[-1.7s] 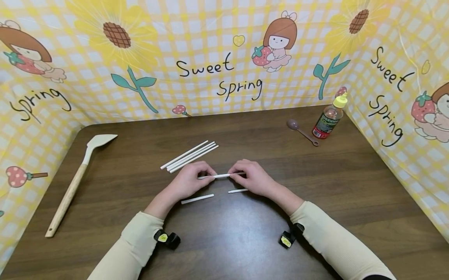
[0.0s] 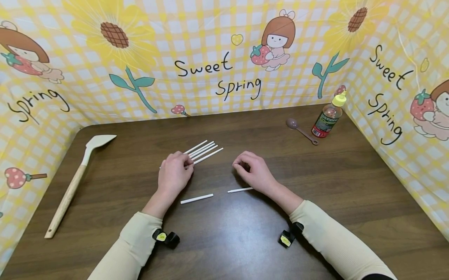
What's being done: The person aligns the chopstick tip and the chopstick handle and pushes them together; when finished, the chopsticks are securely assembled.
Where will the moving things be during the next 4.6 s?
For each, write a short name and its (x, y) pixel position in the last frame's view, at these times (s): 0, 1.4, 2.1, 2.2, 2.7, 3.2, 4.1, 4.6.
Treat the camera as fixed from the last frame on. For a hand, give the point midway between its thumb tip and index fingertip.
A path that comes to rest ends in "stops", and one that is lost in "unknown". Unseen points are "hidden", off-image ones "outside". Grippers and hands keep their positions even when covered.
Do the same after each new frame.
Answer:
white chopstick handle: (197, 198) (197, 199) (199, 193) (200, 190) (200, 180) (202, 178) stops
white chopstick tip: (241, 190) (240, 190) (239, 185) (238, 182) (238, 176) (237, 172) (236, 175) (234, 175)
left hand: (185, 165) (201, 196) (201, 190) (202, 188) (203, 179) (207, 176) stops
right hand: (227, 166) (227, 187) (228, 185) (227, 182) (227, 176) (225, 173) (223, 176) (222, 176)

